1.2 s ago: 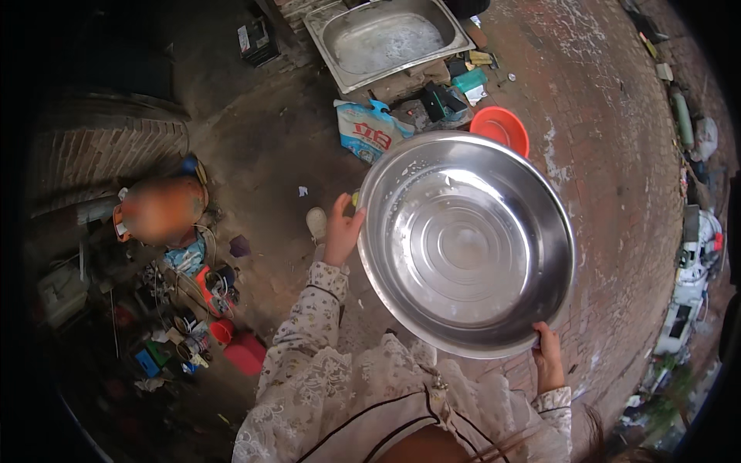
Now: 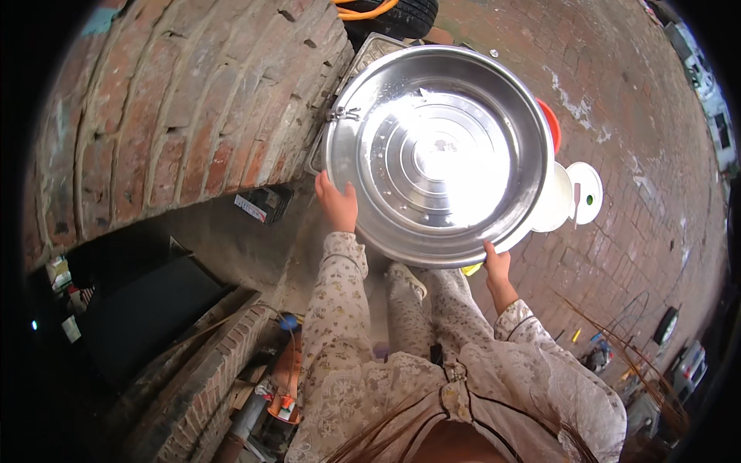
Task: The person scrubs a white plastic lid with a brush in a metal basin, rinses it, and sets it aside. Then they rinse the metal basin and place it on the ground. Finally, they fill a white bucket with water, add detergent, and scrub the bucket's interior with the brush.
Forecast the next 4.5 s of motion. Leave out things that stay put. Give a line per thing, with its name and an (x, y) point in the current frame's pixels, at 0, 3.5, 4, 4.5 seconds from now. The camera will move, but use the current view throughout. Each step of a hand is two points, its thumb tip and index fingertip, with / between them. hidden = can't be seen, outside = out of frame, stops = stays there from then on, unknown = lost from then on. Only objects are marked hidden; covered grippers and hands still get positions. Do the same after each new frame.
left hand: (349, 184)/(323, 171) (70, 278)/(94, 309) unknown

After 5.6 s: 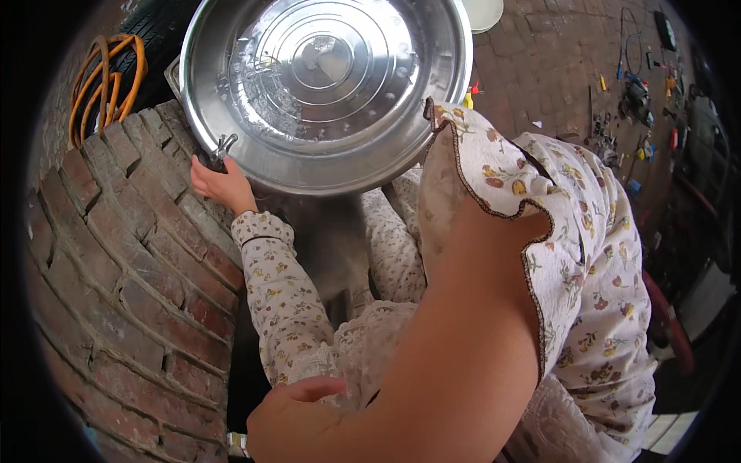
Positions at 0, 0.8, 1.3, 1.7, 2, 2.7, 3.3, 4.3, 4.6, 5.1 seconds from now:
large stainless steel basin: (325, 72) (353, 62) (374, 78) (329, 9) (416, 4) (286, 55) (408, 103) (593, 259) (570, 284) (556, 285)
left hand: (225, 158)/(198, 156) (293, 174)/(283, 171) (254, 169)/(242, 159) (198, 145)/(183, 140) (296, 118)/(289, 115) (356, 142)/(350, 134) (297, 196)/(279, 194) (637, 173)/(639, 163) (619, 143)/(615, 134) (603, 253)/(597, 247)
right hand: (312, 387)/(300, 378) outside (521, 79)/(532, 85) (524, 3)/(535, 13) outside unknown

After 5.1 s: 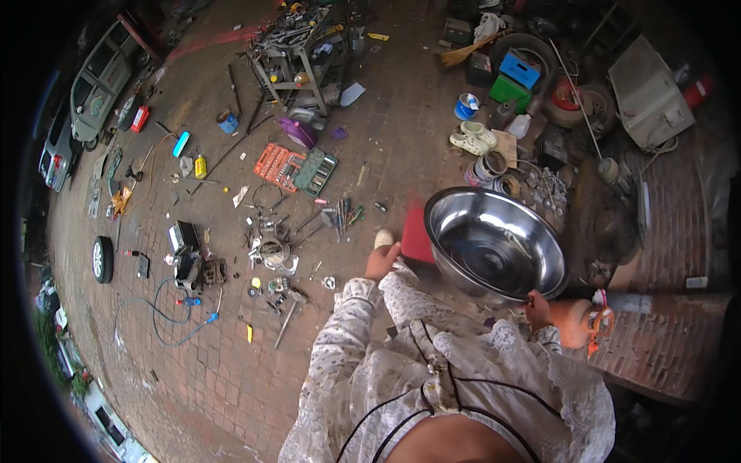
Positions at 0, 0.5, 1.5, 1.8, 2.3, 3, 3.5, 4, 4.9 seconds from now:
large stainless steel basin: (494, 247) (464, 158) (421, 35) (472, 4) (567, 18) (576, 71) (574, 67) (574, 67) hidden
left hand: (397, 244)/(398, 251) (413, 178)/(408, 186) (365, 63)/(361, 69) (409, 29)/(403, 29) (529, 20)/(525, 19) (565, 67)/(563, 67) (524, 71)/(524, 70) (465, 87)/(472, 91) (370, 181)/(357, 193)
right hand: (525, 304)/(524, 298) (518, 208)/(515, 212) (438, 63)/(439, 69) (483, 39)/(485, 48) (523, 68)/(522, 73) (460, 53)/(457, 56) (453, 54)/(451, 56) (394, 77)/(391, 82) (318, 197)/(315, 201)

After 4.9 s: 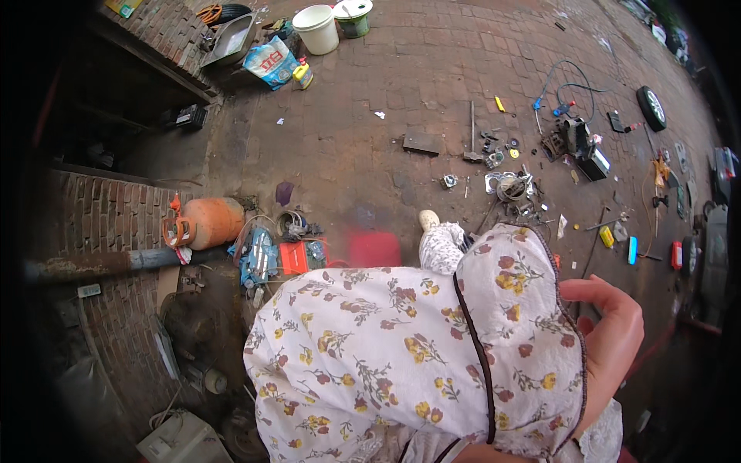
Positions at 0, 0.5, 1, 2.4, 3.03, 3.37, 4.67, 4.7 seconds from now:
white plastic bucket: (316, 29) (316, 29) (316, 29) (316, 19) (228, 0) (213, 16) stops
left hand: (484, 275)/(489, 260) (373, 30)/(379, 23) outside (271, 38)/(271, 40) (217, 41)/(215, 38) (221, 41)/(219, 43) stops
right hand: (506, 250)/(507, 246) (383, 83)/(385, 83) (322, 50)/(326, 50) (332, 28)/(335, 31) outside (210, 23)/(220, 14) (203, 24)/(218, 21) (203, 25)/(218, 21)

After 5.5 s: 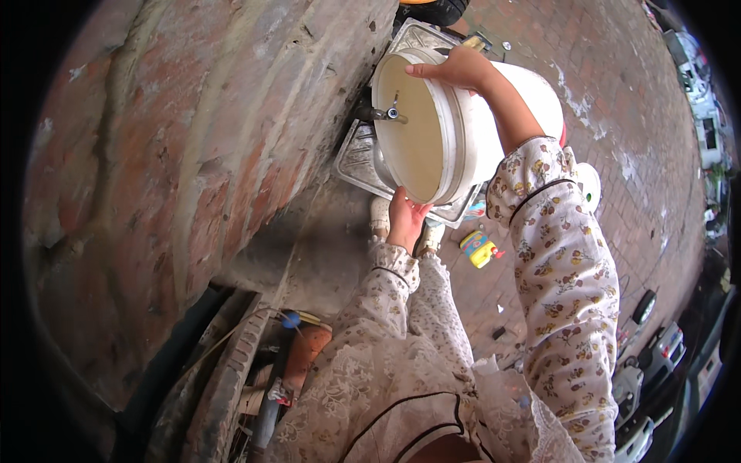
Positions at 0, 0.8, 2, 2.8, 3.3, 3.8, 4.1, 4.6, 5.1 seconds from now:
white plastic bucket: (457, 124) (463, 134) (459, 125) (560, 199) (560, 239) (544, 224) (533, 210) (534, 222) (534, 222)
long-handled scrub brush: (580, 202) (580, 202) (580, 202) (580, 202) (580, 202) (580, 202) (578, 204) (578, 215) (506, 261)
metal faucet handle: (394, 106) (393, 111) (397, 132) stops
left hand: (402, 187)/(414, 182) (388, 116)/(389, 98) (404, 164)/(394, 150) (500, 190)/(495, 177) (516, 221)/(512, 215) (507, 214)/(504, 205) (490, 199)/(484, 192) (454, 246)/(451, 245) (473, 233)/(467, 235)
right hand: (405, 78)/(445, 76) (393, 81)/(427, 77) (408, 66)/(444, 61) (610, 218)/(595, 219) (558, 269)/(552, 268) (554, 277)/(548, 278) (563, 220)/(564, 219) (566, 220)/(571, 215) (492, 279)/(485, 277)

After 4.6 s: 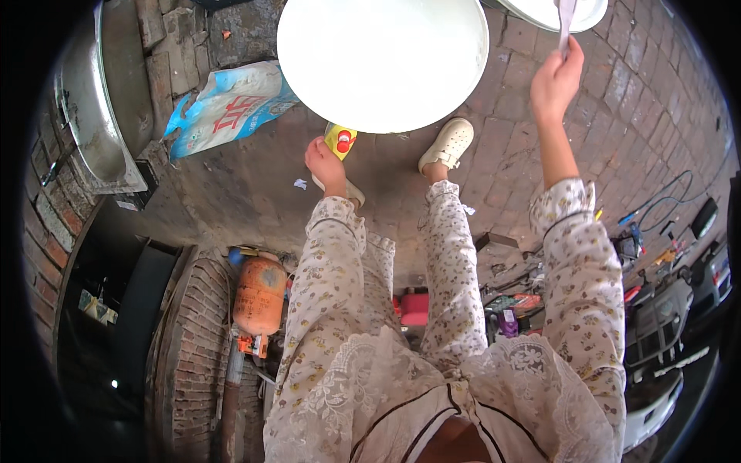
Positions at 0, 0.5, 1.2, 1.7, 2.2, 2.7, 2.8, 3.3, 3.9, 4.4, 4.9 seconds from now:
white plastic bucket: (382, 49) (382, 49) (382, 49) (382, 49) (382, 49) (382, 49) (382, 49) (403, 34) (460, 89) (474, 101) (474, 105)
long-handled scrub brush: (566, 21) (381, 158) (374, 148) (376, 143) (382, 162) (382, 167) (386, 169) (448, 167) (430, 70) (407, 62) (468, 123)
yellow detergent bottle with red pump: (340, 139) (344, 134) (340, 135) (340, 136) (339, 128) (285, 144) (284, 142) (290, 147) (303, 160) (303, 160) hidden
left hand: (316, 140)/(319, 137) (341, 109)/(343, 112) (343, 106)/(344, 108) (341, 110)/(341, 111) (344, 146)/(338, 135) (279, 164)/(276, 158) (274, 155)/(271, 151) (315, 11)/(319, 15) (373, 80)/(343, 57) (373, 84)/(343, 59) (405, 58)/(374, 32)
right hand: (553, 49)/(568, 37) (399, 185)/(390, 182) (390, 173)/(381, 170) (392, 169)/(384, 164) (413, 187)/(403, 183) (419, 197)/(407, 192) (420, 199)/(408, 194) (464, 199)/(444, 191) (439, 94)/(434, 82) (405, 84)/(402, 74) (461, 146)/(461, 143)

